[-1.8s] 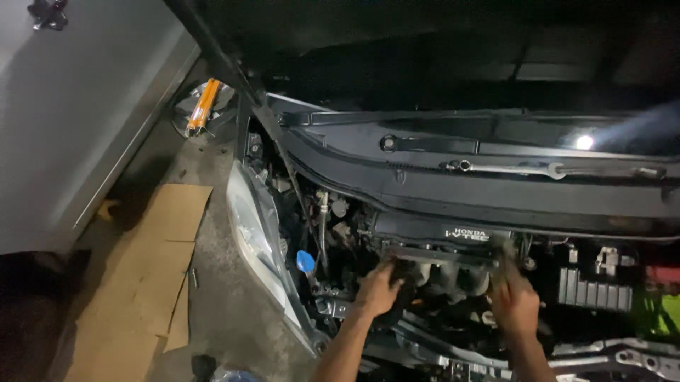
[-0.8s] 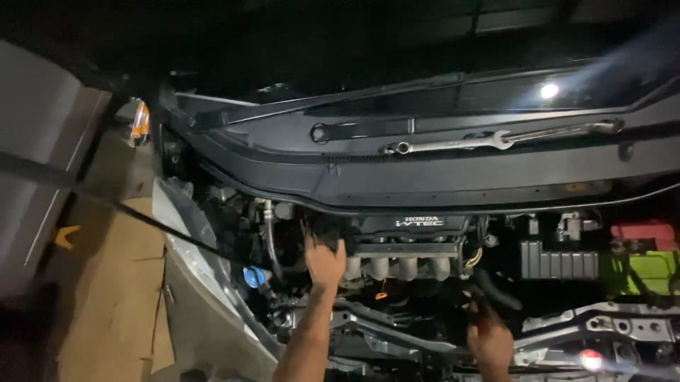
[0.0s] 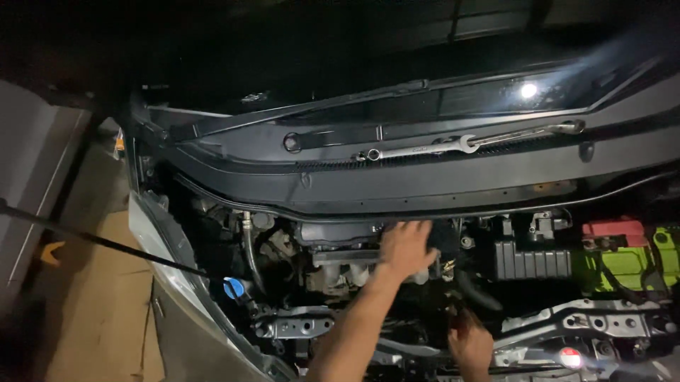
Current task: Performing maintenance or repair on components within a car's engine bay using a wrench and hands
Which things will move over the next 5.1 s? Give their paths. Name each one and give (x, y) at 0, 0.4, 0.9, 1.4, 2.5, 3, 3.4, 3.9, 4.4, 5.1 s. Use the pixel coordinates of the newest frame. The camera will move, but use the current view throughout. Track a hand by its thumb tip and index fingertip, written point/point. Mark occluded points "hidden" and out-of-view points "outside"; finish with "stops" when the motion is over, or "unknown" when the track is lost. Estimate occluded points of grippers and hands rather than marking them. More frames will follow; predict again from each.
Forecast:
black cloth rag: (433, 238) (427, 244) (444, 245) (429, 243) (346, 235) (330, 233) (342, 237) (387, 242) (394, 248) (322, 240)
left hand: (433, 253)/(425, 224) (422, 260)/(414, 226) (438, 260)/(438, 223) (429, 259)/(413, 226) (381, 258)/(357, 232) (349, 234)/(326, 234) (337, 238)/(312, 231) (382, 251)/(369, 225) (391, 256)/(373, 224) (366, 242)/(347, 234)
right hand: (455, 330)/(460, 310) (458, 329)/(463, 314) (455, 325)/(462, 316) (456, 316)/(461, 315) stops

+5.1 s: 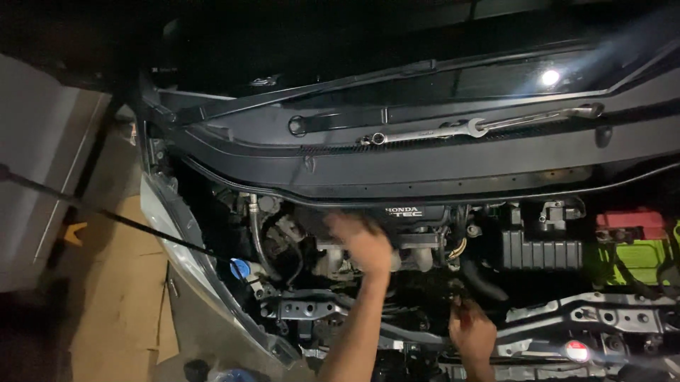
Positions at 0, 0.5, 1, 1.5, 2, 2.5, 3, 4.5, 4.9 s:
black cloth rag: (324, 223) (332, 221) (348, 222) (402, 228) (398, 223) (338, 218) (375, 222) (398, 239) (333, 230)
left hand: (368, 226)/(349, 218) (321, 218)/(302, 212) (328, 217)/(328, 220) (390, 234)/(380, 213) (382, 233)/(364, 215) (322, 215)/(302, 214) (367, 224)/(361, 228) (384, 256)/(395, 225) (317, 234)/(300, 216)

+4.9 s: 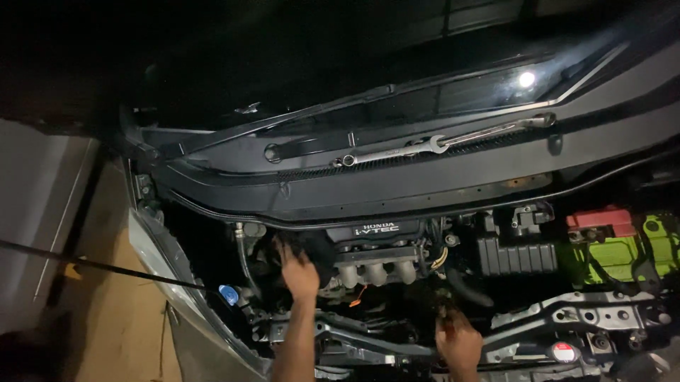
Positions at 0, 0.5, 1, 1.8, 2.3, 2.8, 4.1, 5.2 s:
black cloth rag: (317, 248) (362, 251) (361, 247) (346, 330) (348, 317) (347, 310) (339, 313) (346, 305)
paintbrush with red-tipped handle: (445, 307) (445, 310) (480, 329) (324, 270) (373, 282) (383, 264) (340, 269) (409, 258)
left hand: (301, 254)/(284, 238) (365, 261)/(352, 228) (363, 255)/(345, 226) (363, 361)/(366, 334) (354, 345)/(360, 324) (351, 348)/(355, 322) (346, 349)/(353, 322) (345, 332)/(355, 317)
right hand: (441, 315)/(447, 319) (442, 314)/(446, 315) (475, 313)/(472, 321) (342, 267)/(329, 262) (364, 286)/(370, 296) (373, 272)/(379, 270) (340, 277)/(342, 270) (396, 263)/(404, 256)

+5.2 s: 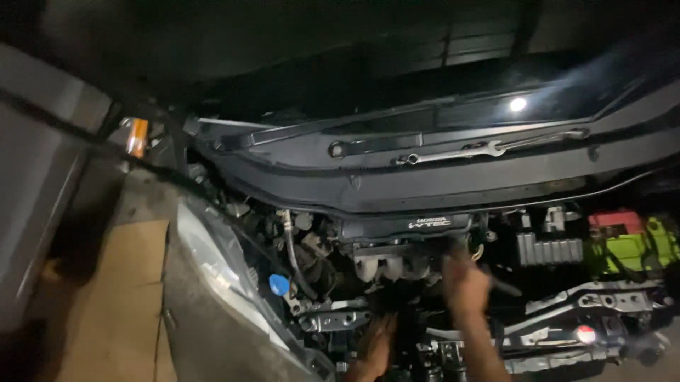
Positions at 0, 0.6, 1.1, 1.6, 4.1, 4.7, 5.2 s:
black cloth rag: (391, 302) (392, 309) hidden hidden (446, 241) (446, 239) (467, 234)
paintbrush with red-tipped handle: (459, 256) (458, 254) (440, 260) (349, 275) (522, 341) (494, 321) (493, 320)
left hand: (393, 327)/(399, 313) (389, 341)/(392, 321) unknown
right hand: (448, 261)/(453, 254) (445, 266)/(452, 269) (445, 273)/(446, 267) (357, 289)/(356, 289) (521, 347)/(523, 335) (488, 323)/(491, 327) (488, 322)/(483, 315)

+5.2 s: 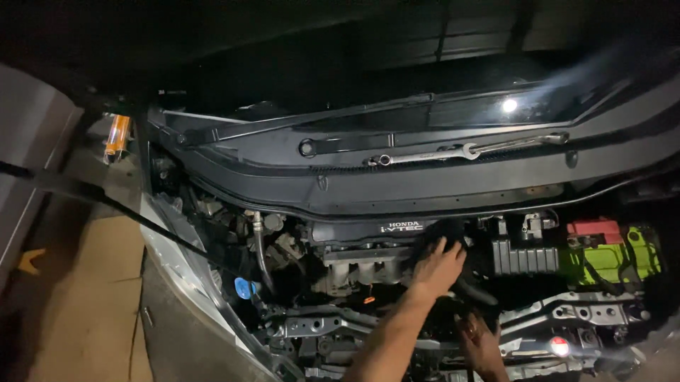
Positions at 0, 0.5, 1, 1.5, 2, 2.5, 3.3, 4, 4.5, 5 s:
black cloth rag: (442, 236) (411, 237) (403, 239) (311, 246) (373, 238) (402, 239) (383, 300) (443, 282) (444, 298) (443, 305)
paintbrush with red-tipped handle: (466, 324) (468, 326) (471, 325) (472, 320) (476, 324) (473, 324) (497, 268) (483, 282) (482, 262) (487, 241)
left hand: (448, 268)/(459, 255) (423, 260)/(431, 250) (414, 264)/(423, 254) (316, 275)/(328, 256) (377, 259)/(381, 255) (391, 271)/(406, 258) (378, 334)/(392, 316) (437, 306)/(422, 279) (446, 315)/(437, 305) (445, 327)/(435, 301)
right hand: (461, 325)/(458, 317) (465, 328)/(465, 312) (467, 326)/(467, 309) (467, 324)/(463, 309) (469, 326)/(464, 311) (466, 330)/(460, 314) (493, 265)/(494, 258) (477, 284)/(470, 273) (484, 285)/(466, 270) (491, 252)/(474, 237)

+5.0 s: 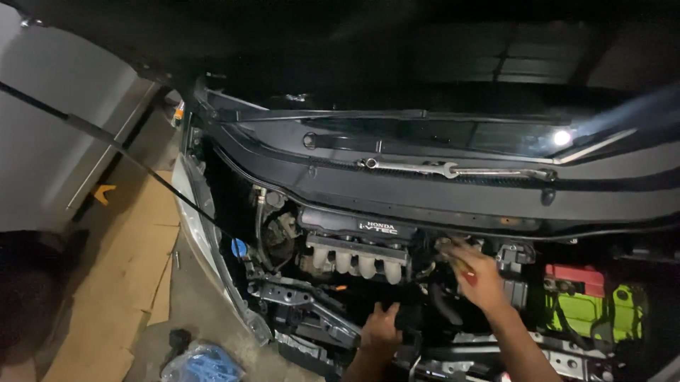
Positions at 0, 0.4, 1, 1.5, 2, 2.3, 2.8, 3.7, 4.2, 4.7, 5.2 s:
black cloth rag: (404, 310) (405, 314) (407, 308) (397, 294) (460, 255) (420, 247) (418, 295) (412, 304) (411, 309) (406, 309) (411, 302)
paintbrush with red-tipped handle: (457, 260) (460, 271) (432, 282) (446, 268) (473, 336) (503, 339) (480, 263) (461, 255) (471, 263) (467, 262) (457, 262)
left hand: (398, 330)/(397, 305) (398, 331)/(397, 305) (392, 330)/(394, 305) (396, 310)/(386, 283) (448, 261)/(456, 244) (420, 279)/(428, 268) (410, 311)/(416, 296) (403, 329)/(402, 299) (404, 322)/(402, 302) (398, 339)/(396, 305) (404, 336)/(416, 321)
right hand: (459, 272)/(445, 253) (450, 280)/(443, 264) (434, 300)/(420, 285) (444, 280)/(437, 270) (477, 339)/(478, 330) (503, 343)/(496, 332) (473, 286)/(465, 272) (458, 266)/(454, 259) (470, 266)/(466, 258) (456, 261)/(452, 260) (456, 281)/(450, 267)

